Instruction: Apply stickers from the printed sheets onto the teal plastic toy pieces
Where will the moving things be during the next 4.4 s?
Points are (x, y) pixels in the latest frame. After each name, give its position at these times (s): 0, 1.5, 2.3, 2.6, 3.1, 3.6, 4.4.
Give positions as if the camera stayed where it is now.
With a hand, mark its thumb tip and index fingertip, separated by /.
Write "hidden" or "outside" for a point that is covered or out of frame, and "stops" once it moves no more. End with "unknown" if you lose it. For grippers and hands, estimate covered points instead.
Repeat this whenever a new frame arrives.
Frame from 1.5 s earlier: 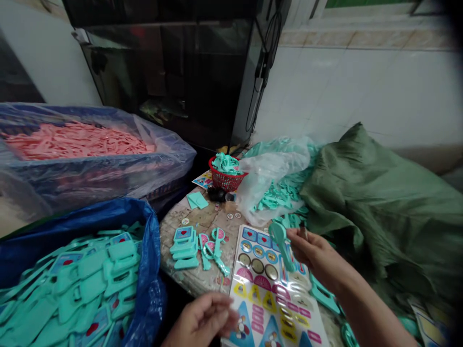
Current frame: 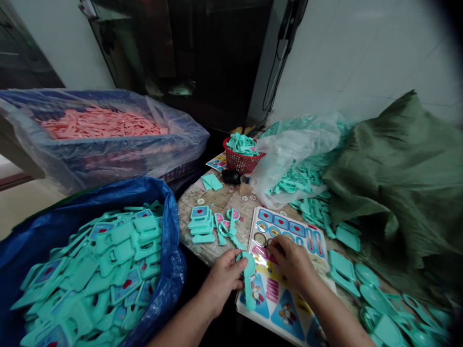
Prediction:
teal plastic toy with round head and handle: (249, 278) (256, 286) (257, 294) (252, 290) (257, 302) (259, 296) (263, 296)
pink fan-shaped sticker: hidden (256, 270) (254, 274) (252, 274) (260, 286) (260, 280) (259, 275)
pink fan-shaped sticker: (296, 271) (296, 271) (296, 271) (296, 271) (296, 271) (278, 261) (269, 277)
left hand: (251, 258)/(250, 257) (249, 267)/(254, 257) (249, 274)/(255, 261) (257, 279)/(255, 270) (265, 275)/(262, 273) (264, 269)/(260, 267) (254, 267)/(257, 261)
right hand: (271, 246)/(270, 251) (264, 268)/(272, 282) (261, 272)/(270, 281) (257, 277)/(269, 284) (301, 265)/(299, 266) (285, 256)/(287, 262) (279, 273)/(284, 289)

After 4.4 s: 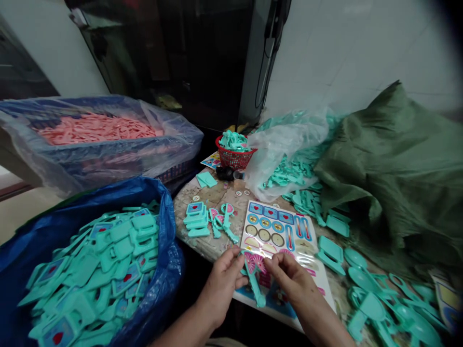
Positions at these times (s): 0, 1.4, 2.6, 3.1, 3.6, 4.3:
teal plastic toy with round head and handle: (253, 280) (242, 285) hidden hidden outside outside
pink fan-shaped sticker: (250, 261) (243, 271) hidden hidden (228, 325) (242, 329)
pink fan-shaped sticker: (258, 261) (218, 307) hidden hidden outside outside
left hand: (244, 254)/(248, 249) (241, 257)/(242, 254) (223, 259)/(229, 255) (92, 248)/(123, 241) (224, 313)/(230, 309) (241, 312)/(244, 313)
right hand: (266, 257)/(273, 272) (232, 299)/(243, 297) unknown

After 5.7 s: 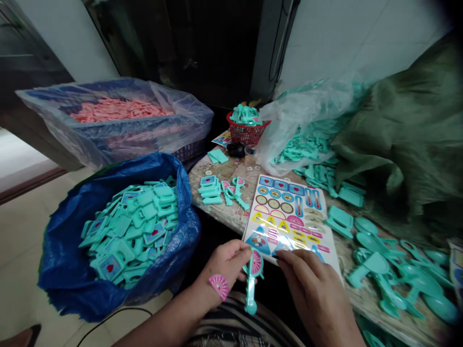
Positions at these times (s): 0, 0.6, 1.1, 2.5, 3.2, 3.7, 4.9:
teal plastic toy with round head and handle: (252, 278) (255, 284) (249, 290) (245, 286) (245, 290) (243, 296) (244, 306)
pink fan-shaped sticker: (257, 262) (260, 271) (257, 279) (253, 272) (251, 281) (250, 287) (254, 295)
small metal tweezers: hidden hidden hidden (267, 264) (267, 271) (266, 275) (274, 277)
left hand: (255, 250)/(257, 255) (259, 256)/(263, 260) (259, 260)/(262, 268) (252, 257)/(260, 263) (253, 261)/(256, 268) (252, 265)/(253, 272) (255, 276)/(254, 283)
right hand: (282, 263)/(274, 252) (272, 263)/(272, 264) (263, 269)/(270, 274) (259, 269)/(261, 265) (261, 273)/(253, 272) (257, 278)/(255, 280) (261, 283)/(266, 291)

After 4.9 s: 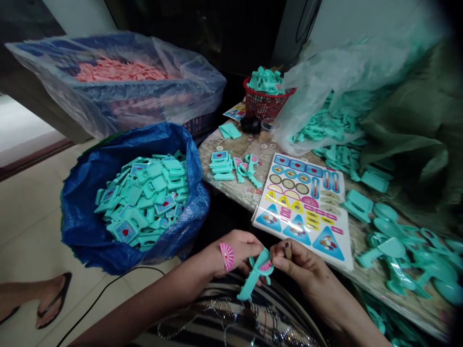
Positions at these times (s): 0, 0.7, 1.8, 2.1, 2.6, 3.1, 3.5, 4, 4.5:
teal plastic toy with round head and handle: (255, 274) (256, 276) (255, 276) (255, 271) (254, 267) (255, 261) (253, 263) (256, 246) (261, 248)
pink fan-shaped sticker: (266, 265) (268, 268) (281, 244) (276, 231) (273, 226) (272, 224) (271, 228) (282, 227) (270, 237)
pink fan-shaped sticker: (227, 256) (226, 256) (219, 258) (218, 257) (217, 255) (216, 254) (217, 255) (220, 251) (220, 260)
small metal tweezers: (288, 252) (287, 253) hidden hidden hidden (300, 229) (293, 229) (307, 228) (289, 233)
left hand: (268, 249)/(266, 255) (268, 253)/(265, 260) (274, 258)/(282, 249) (272, 252)/(278, 235) (269, 247)/(272, 232) (267, 238)/(270, 228) (267, 238)/(272, 230) (261, 220)/(260, 217) (264, 230)/(263, 225)
right hand: (274, 256)/(278, 263) (275, 259)/(282, 263) (282, 233)/(287, 225) (274, 232)/(278, 225) (276, 231)/(282, 210) (278, 227)/(279, 234) (279, 227)/(293, 245) (290, 225)/(287, 235) (273, 232)/(278, 244)

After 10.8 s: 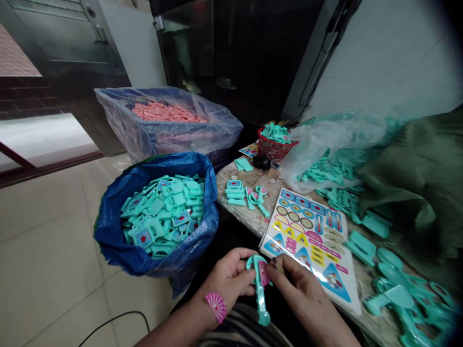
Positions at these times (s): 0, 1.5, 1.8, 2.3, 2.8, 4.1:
pink fan-shaped sticker: (264, 275) (263, 272) (262, 273) (260, 275) (259, 277) (255, 272)
pink fan-shaped sticker: (216, 307) (221, 315) (220, 314) (219, 313) (217, 314) (212, 306)
small metal tweezers: (275, 263) (276, 266) (275, 267) (273, 267) (273, 270) (270, 272)
right hand: (267, 264)/(281, 282) (266, 265)/(278, 281) (264, 267)/(278, 281) (260, 266)/(276, 281) (261, 269)/(271, 284) (262, 272)/(266, 283)

